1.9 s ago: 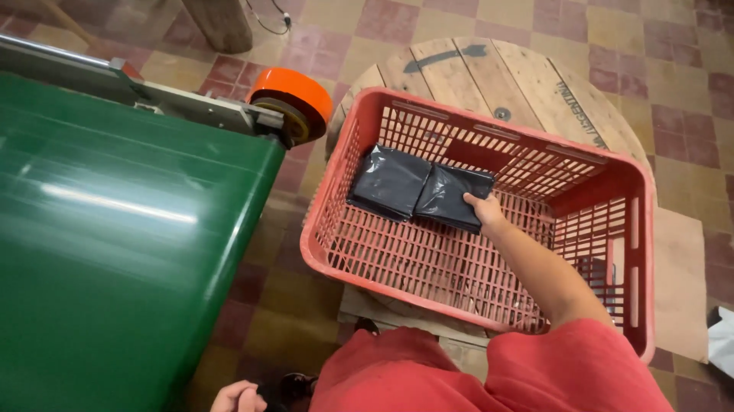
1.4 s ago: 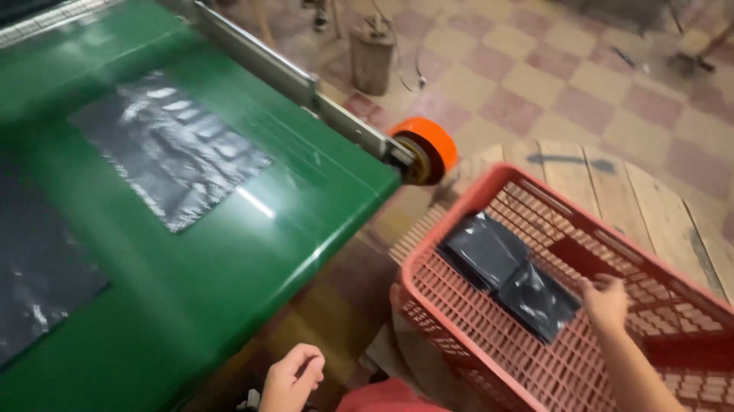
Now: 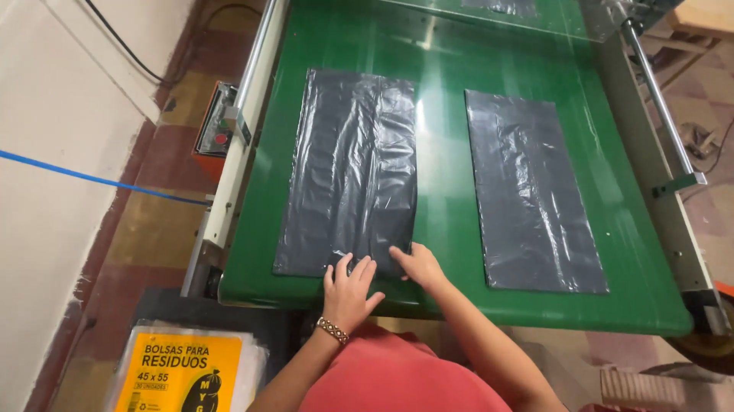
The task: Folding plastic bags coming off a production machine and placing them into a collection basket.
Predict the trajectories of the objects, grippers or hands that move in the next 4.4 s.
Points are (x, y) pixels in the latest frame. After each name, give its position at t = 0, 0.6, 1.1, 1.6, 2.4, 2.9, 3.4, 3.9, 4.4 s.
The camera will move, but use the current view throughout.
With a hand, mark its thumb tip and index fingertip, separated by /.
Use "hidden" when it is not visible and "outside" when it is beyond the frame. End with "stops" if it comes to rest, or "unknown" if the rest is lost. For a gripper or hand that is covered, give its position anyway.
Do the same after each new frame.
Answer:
black plastic bag: (353, 172) (366, 190) (377, 169) (367, 163) (361, 166) (368, 173) (369, 180) (371, 216) (379, 204)
left hand: (382, 296)/(373, 262) (316, 282)/(319, 274) (331, 134)/(323, 133) (321, 121)/(312, 116) (291, 144)/(322, 154) (356, 175)/(351, 152) (333, 212)/(327, 179) (359, 228)/(357, 236) (356, 194)/(344, 196)
right hand: (391, 248)/(396, 257) (443, 286)/(439, 267) (438, 155)/(447, 156) (416, 128)/(424, 125) (413, 185)/(410, 181) (371, 183)/(375, 160) (401, 184)/(421, 158) (363, 255)/(355, 247) (412, 222)/(408, 213)

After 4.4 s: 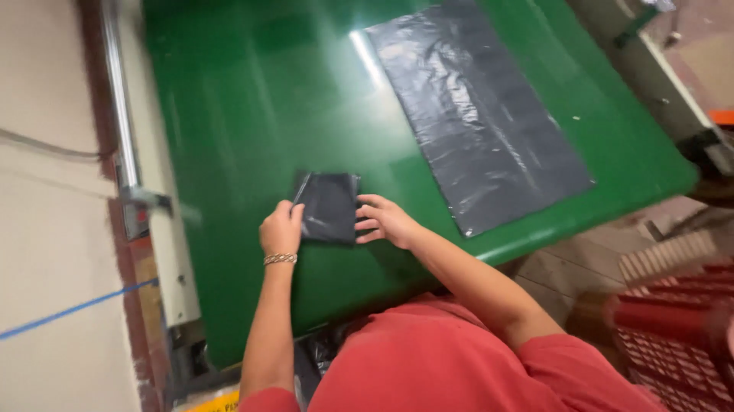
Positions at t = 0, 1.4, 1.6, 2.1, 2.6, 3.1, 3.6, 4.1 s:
black plastic bag: (476, 114) (473, 139) (457, 136) (445, 129) (447, 128) (446, 141) (449, 148) (447, 148)
left hand: (300, 207)/(292, 213) (448, 213)/(435, 216) (403, 122)/(399, 129) (389, 102)/(381, 111) (438, 98)/(428, 97) (367, 109)/(404, 111) (387, 135)/(378, 137) (464, 144)/(459, 110)
right hand: (365, 209)/(361, 199) (573, 166)/(572, 151) (528, 97)/(538, 91) (480, 58)/(485, 51) (467, 67)/(475, 56) (510, 117)/(506, 112) (514, 143)/(510, 139) (447, 122)/(442, 103)

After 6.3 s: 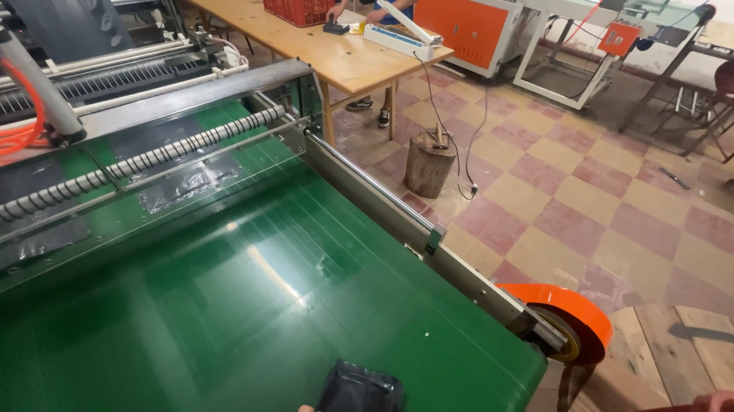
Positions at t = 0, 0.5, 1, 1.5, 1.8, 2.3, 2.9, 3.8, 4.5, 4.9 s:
black plastic bag: hidden (365, 399) (366, 400) (367, 397) outside outside outside outside outside outside

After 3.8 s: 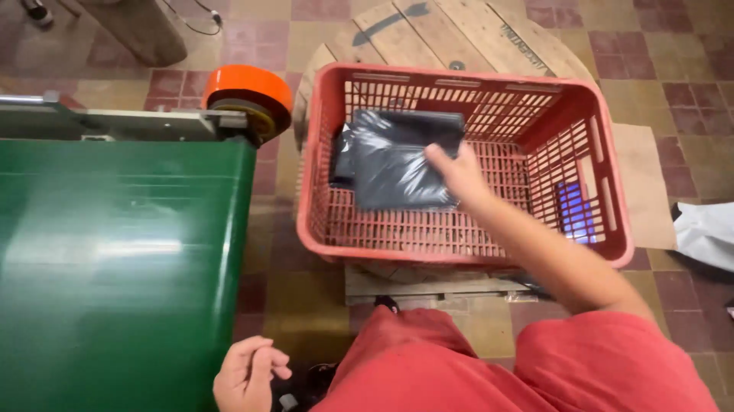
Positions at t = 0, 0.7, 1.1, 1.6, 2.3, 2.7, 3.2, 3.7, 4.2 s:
black plastic bag: (404, 166) (437, 172) hidden hidden hidden hidden hidden hidden hidden
black plastic bag: (406, 158) (437, 167) (431, 171) stops
left hand: (264, 345)/(271, 342) (278, 362)/(285, 358) (242, 404)/(249, 399) outside outside outside outside outside outside
right hand: (428, 148)/(430, 147) (443, 162)/(442, 143) (364, 156)/(373, 148) outside outside outside outside outside outside

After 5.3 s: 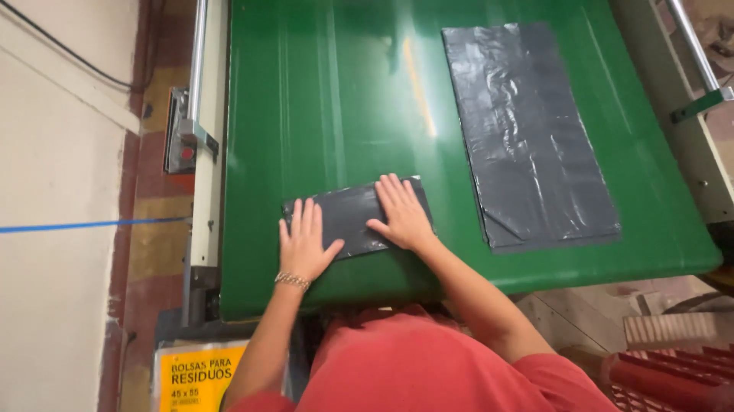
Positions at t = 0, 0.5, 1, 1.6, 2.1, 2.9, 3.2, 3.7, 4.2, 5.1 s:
black plastic bag: (356, 220) (366, 232) (374, 222) (362, 220) stops
black plastic bag: (525, 135) (525, 135) (525, 135) (518, 139) (529, 131) (478, 163) (474, 161) (493, 172) (495, 171) (525, 192)
left hand: (342, 244)/(318, 207) (350, 280)/(343, 277) (344, 215)/(338, 210) (507, 264)/(513, 222) (486, 236)/(497, 218) (448, 113)/(434, 103) (470, 115)/(463, 99) (428, 126)/(461, 134) (467, 214)/(468, 193) (524, 165)/(509, 161)
right hand: (366, 223)/(377, 184) (348, 282)/(341, 271) (390, 236)/(386, 234) (575, 218)/(610, 220) (623, 186)/(631, 164) (538, 112)/(548, 110) (519, 122)/(548, 109) (568, 160)/(569, 153) (564, 190)/(557, 179) (548, 200)/(540, 198)

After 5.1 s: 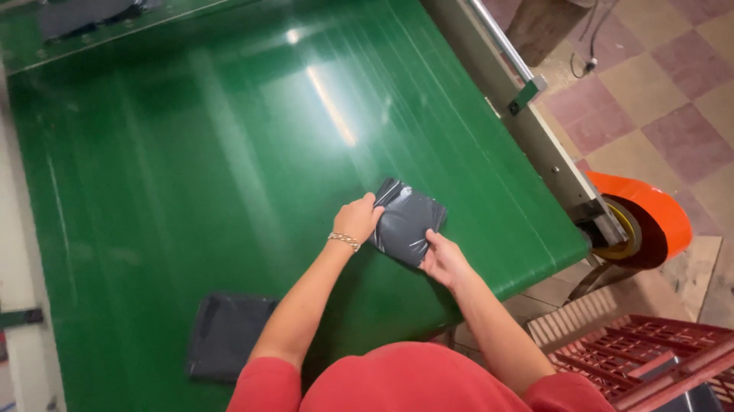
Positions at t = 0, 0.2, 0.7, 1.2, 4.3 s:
black plastic bag: (232, 338) (232, 338) (232, 338) (248, 334) outside
black plastic bag: (407, 223) (410, 222) (296, 282) (248, 328) outside
left hand: (384, 210)/(370, 210) (387, 208)/(373, 201) (262, 295)/(240, 291) (232, 319)/(203, 318) unknown
right hand: (426, 230)/(419, 229) (427, 230)/(425, 231) (322, 282)/(324, 266) (263, 333)/(269, 319) outside

